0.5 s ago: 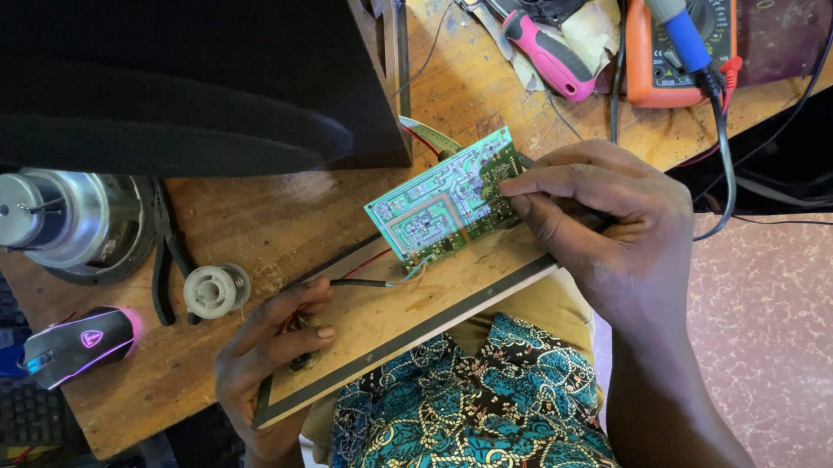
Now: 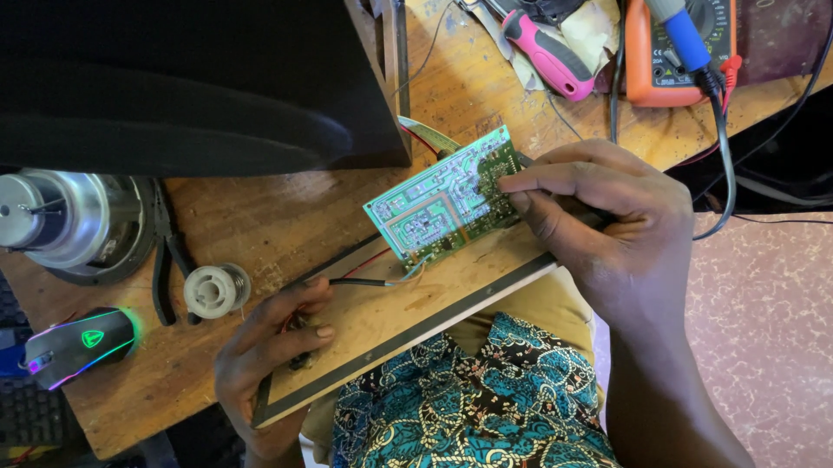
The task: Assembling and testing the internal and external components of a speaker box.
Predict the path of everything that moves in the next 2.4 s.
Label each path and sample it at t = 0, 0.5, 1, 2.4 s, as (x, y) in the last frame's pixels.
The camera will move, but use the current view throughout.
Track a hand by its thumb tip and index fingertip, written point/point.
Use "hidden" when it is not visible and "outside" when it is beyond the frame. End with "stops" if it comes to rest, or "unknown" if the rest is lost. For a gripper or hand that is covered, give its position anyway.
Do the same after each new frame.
right hand: (512, 192)/(508, 182) (510, 191)/(508, 180) (511, 191)/(506, 179) (526, 180)/(519, 182)

